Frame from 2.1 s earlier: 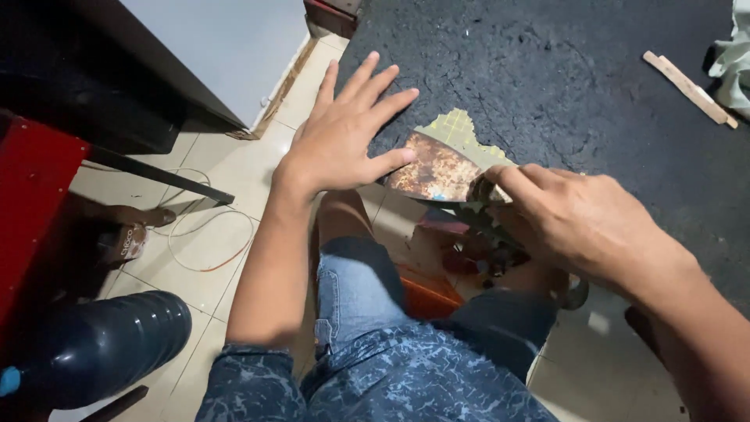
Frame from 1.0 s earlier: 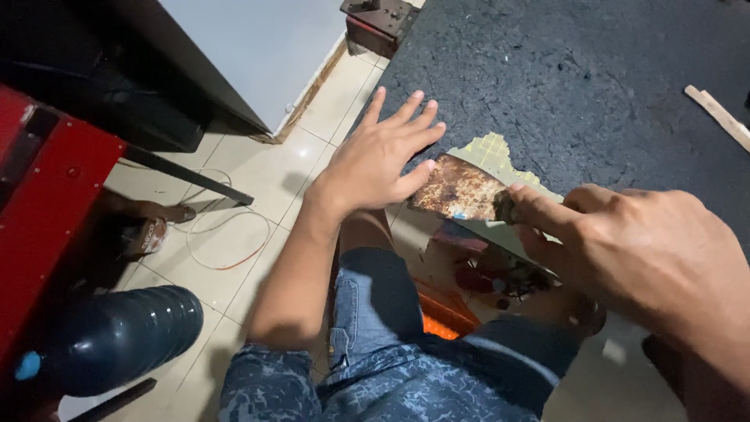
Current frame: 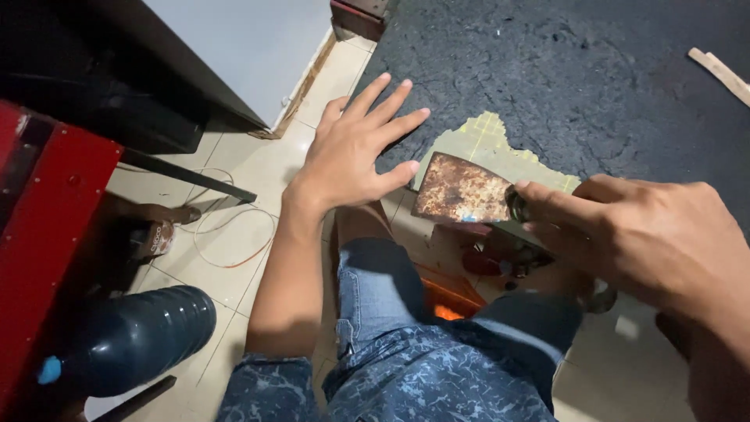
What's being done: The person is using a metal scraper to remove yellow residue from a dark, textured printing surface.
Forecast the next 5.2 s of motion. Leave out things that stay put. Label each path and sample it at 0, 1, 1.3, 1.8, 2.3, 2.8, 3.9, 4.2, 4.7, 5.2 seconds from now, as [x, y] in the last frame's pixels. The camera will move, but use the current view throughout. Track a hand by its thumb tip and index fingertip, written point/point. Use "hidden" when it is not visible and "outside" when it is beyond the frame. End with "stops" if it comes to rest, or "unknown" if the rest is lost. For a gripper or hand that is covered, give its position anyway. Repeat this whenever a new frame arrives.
rusty metal scraper: [507, 200] [496, 200] [492, 199] [492, 203] [499, 195] [501, 208] [558, 166] [543, 175] [539, 167] [561, 148]
left hand: [417, 166]/[427, 111] [423, 168]/[430, 112] [414, 170]/[430, 116] [412, 164]/[431, 115] [411, 160]/[430, 111] [420, 175]/[410, 104] [412, 146]/[397, 87] [441, 156]/[438, 72] [428, 145]/[437, 72] [463, 118]/[442, 63]
right hand: [543, 237]/[529, 192] [535, 244]/[523, 194] [544, 240]/[515, 185] [518, 246]/[520, 194] [531, 242]/[516, 185] [540, 251]/[515, 200] [595, 212]/[585, 137] [580, 188]/[557, 151] [579, 189]/[565, 149] [587, 172]/[593, 146]

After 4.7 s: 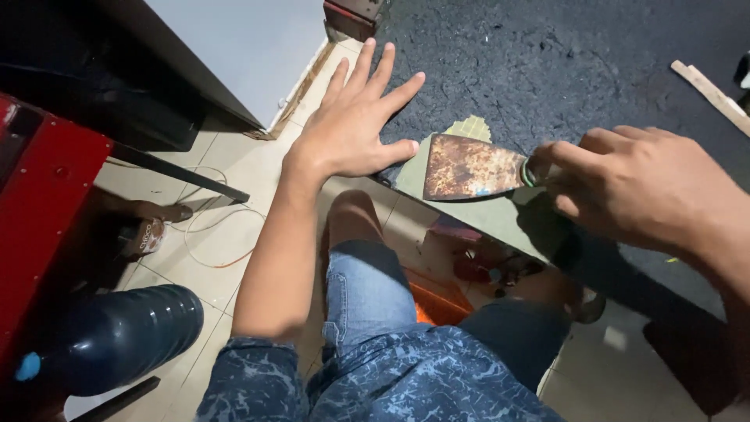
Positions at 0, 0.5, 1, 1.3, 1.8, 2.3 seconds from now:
rusty metal scraper: [521, 171] [543, 153] [580, 107] [585, 86] [586, 94] [603, 91]
left hand: [414, 146]/[424, 74] [446, 118]/[429, 66] [461, 109]/[483, 55] [534, 66]/[554, 46] [535, 52]/[535, 49] [552, 47]/[543, 53]
right hand: [559, 194]/[547, 155] [568, 177]/[575, 153] [591, 138]/[596, 81] [591, 116]/[602, 68] [613, 130]/[643, 91] [627, 116]/[611, 71]

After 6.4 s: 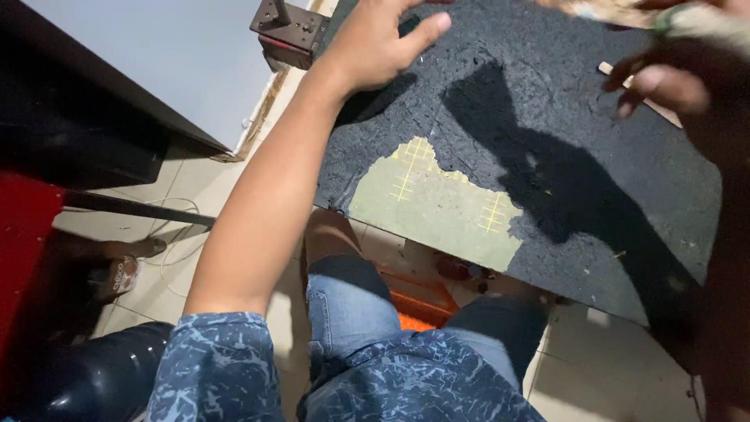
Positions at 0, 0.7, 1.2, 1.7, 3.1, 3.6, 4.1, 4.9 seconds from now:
rusty metal scraper: [650, 16] [549, 141] [520, 137] [516, 129] [513, 125] [612, 68] [542, 133] [556, 112]
left hand: [443, 23]/outside [431, 114]/[448, 42] [424, 113]/[444, 45] [426, 117]/[447, 46] [439, 143]/[476, 104] [434, 19]/[448, 13] [429, 70]/[439, 41] [448, 88]/[460, 69]
right hand: [635, 73]/[629, 18] [569, 188]/[570, 122] [546, 166]/[524, 121] [530, 149]/[529, 117] [534, 145]/[519, 112] [620, 130]/[624, 74] [576, 152]/[560, 111] [584, 133]/[594, 100]

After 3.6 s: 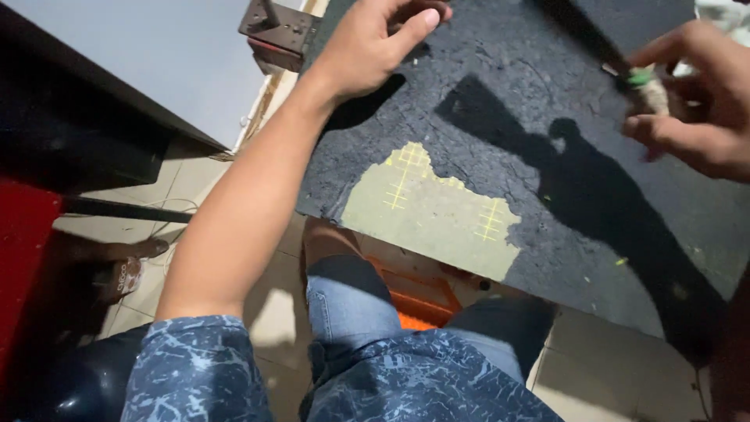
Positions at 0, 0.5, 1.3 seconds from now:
rusty metal scraper: [621, 66] [547, 133] [561, 110]
left hand: [432, 18]/[447, 10] [428, 70]/[438, 40] [448, 89]/[460, 69]
right hand: [629, 130]/[634, 71] [582, 153]/[566, 110] [591, 131]/[602, 97]

